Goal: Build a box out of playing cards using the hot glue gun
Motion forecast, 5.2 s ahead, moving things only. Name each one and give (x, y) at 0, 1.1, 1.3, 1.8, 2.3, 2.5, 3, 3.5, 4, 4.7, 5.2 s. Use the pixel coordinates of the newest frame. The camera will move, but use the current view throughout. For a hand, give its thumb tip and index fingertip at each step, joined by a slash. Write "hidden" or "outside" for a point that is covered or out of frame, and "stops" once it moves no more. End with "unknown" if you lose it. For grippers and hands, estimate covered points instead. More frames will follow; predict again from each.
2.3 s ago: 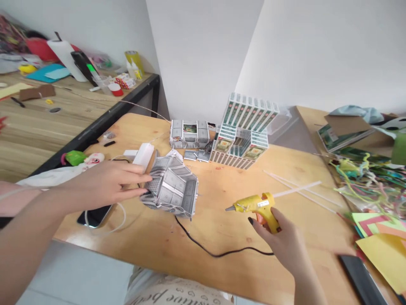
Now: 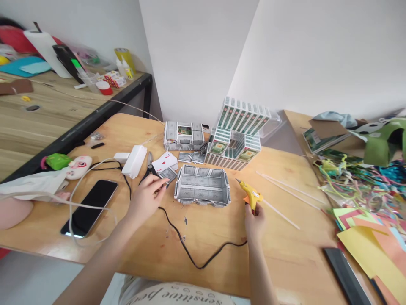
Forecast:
open gray playing-card box: (202, 186) (202, 186) (194, 194) (196, 195) (193, 188) (194, 195) (192, 204) (202, 194) (205, 189) stops
left hand: (166, 187)/(171, 182) (166, 190)/(171, 184) (160, 196)/(166, 192) (162, 206)/(161, 213) (190, 215)/(191, 207) (191, 204)/(191, 191) (188, 181)/(192, 174) (174, 176)/(179, 175) (178, 183)/(182, 183) (195, 185)/(186, 200) (200, 188)/(192, 203)
right hand: (248, 205)/(249, 204) (236, 192)/(235, 188) (210, 185)/(210, 175) (204, 180)/(202, 178) (218, 186)/(216, 173) (221, 189)/(221, 179) (218, 194)/(215, 190) (221, 195)/(220, 194) (220, 206)/(219, 206) (204, 187)/(199, 186) (202, 183)/(200, 192)

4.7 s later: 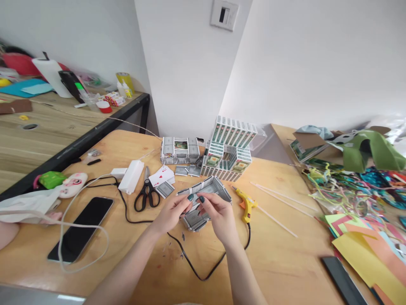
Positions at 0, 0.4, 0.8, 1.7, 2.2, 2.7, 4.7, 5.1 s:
left hand: (193, 198)/(184, 213) (197, 200)/(190, 216) (190, 210)/(190, 219) (183, 207)/(176, 190) (181, 191)/(181, 177) (171, 190)/(168, 181) (173, 186)/(166, 177) (172, 189)/(171, 179)
right hand: (201, 199)/(196, 198) (199, 195)/(198, 204) (214, 191)/(212, 205) (219, 204)/(214, 204) (209, 210)/(206, 217) (194, 218)/(200, 208) unknown

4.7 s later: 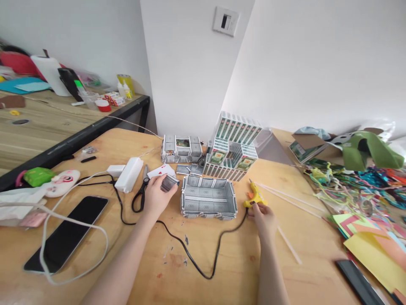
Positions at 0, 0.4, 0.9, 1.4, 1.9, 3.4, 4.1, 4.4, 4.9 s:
folded gray playing card: (183, 169) (183, 169) (190, 164) (197, 158) (189, 165) (228, 211) stops
left hand: (175, 184)/(168, 175) (173, 187)/(173, 177) (199, 166)/(196, 161) (194, 159)/(194, 162) (182, 167)/(182, 173) (207, 213)/(204, 213) (207, 213)/(205, 212) (207, 214)/(205, 211) (224, 217)/(220, 215)

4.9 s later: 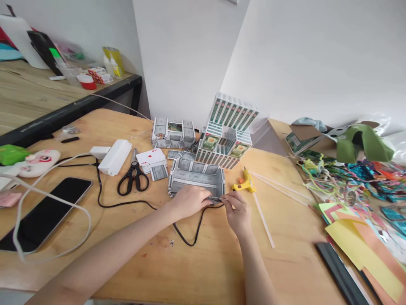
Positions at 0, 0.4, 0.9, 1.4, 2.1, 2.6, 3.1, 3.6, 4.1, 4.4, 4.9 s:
folded gray playing card: (214, 199) (214, 198) (214, 199) (214, 199) (214, 200) (214, 200) (239, 187) (233, 189) (230, 190) (223, 194) (218, 199)
left hand: (212, 202)/(208, 201) (211, 201)/(208, 201) (211, 201)/(208, 201) (207, 200)/(211, 201) (208, 200)/(212, 200) (211, 203)/(210, 201) (211, 202)/(214, 197) (218, 202)/(218, 204) (218, 202)/(217, 202) (219, 203)/(220, 201) (216, 201)/(210, 193)
right hand: (225, 198)/(218, 200) (224, 199)/(219, 201) (225, 199)/(220, 201) (225, 197)/(221, 201) (224, 198)/(219, 201) (224, 197)/(218, 196) (248, 195)/(246, 193) (240, 197)/(240, 195) (237, 198)/(236, 195) (231, 200)/(229, 198) (232, 202)/(228, 203)

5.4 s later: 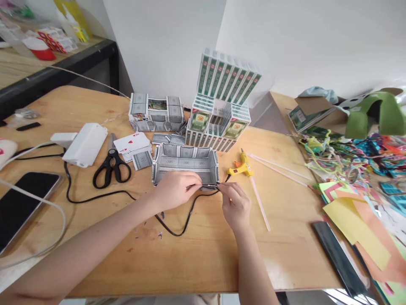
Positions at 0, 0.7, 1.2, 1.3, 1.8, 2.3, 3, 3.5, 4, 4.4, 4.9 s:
open gray playing-card box: (185, 166) (185, 167) (185, 166) (185, 167) (186, 166) (185, 166) (185, 167) (185, 167) (185, 167) (180, 158) (171, 158)
folded gray playing card: (209, 186) (203, 188) (202, 187) (201, 187) (204, 186) (202, 187) (202, 187) (202, 187) (206, 184) (211, 166) (207, 167)
left hand: (201, 184)/(202, 190) (195, 188)/(197, 190) (195, 187)/(194, 191) (194, 188)/(192, 192) (195, 187)/(196, 190) (195, 187)/(193, 192) (195, 187)/(198, 189) (195, 187)/(195, 190) (201, 187)/(200, 189) (190, 165)/(194, 168) (195, 175)/(201, 170)
right hand: (226, 190)/(214, 190) (216, 188)/(202, 185) (213, 186)/(204, 191) (212, 186)/(203, 191) (218, 182)/(205, 186) (216, 186)/(205, 190) (211, 182)/(205, 188) (211, 181)/(206, 191) (210, 180)/(205, 184) (221, 182)/(229, 164) (204, 169)/(206, 160)

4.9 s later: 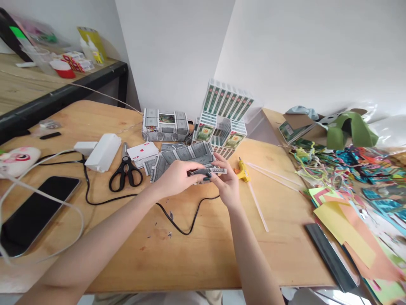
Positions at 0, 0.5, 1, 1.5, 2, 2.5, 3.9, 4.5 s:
folded gray playing card: (213, 171) (209, 171) (206, 165) (205, 162) (205, 163) (204, 165) (201, 173) (203, 180)
left hand: (204, 178)/(208, 174) (200, 175)/(203, 177) (198, 168)/(200, 169) (194, 161)/(195, 166) (194, 164)/(195, 169) (196, 166)/(196, 168) (199, 179)/(199, 171) (202, 185)/(201, 174)

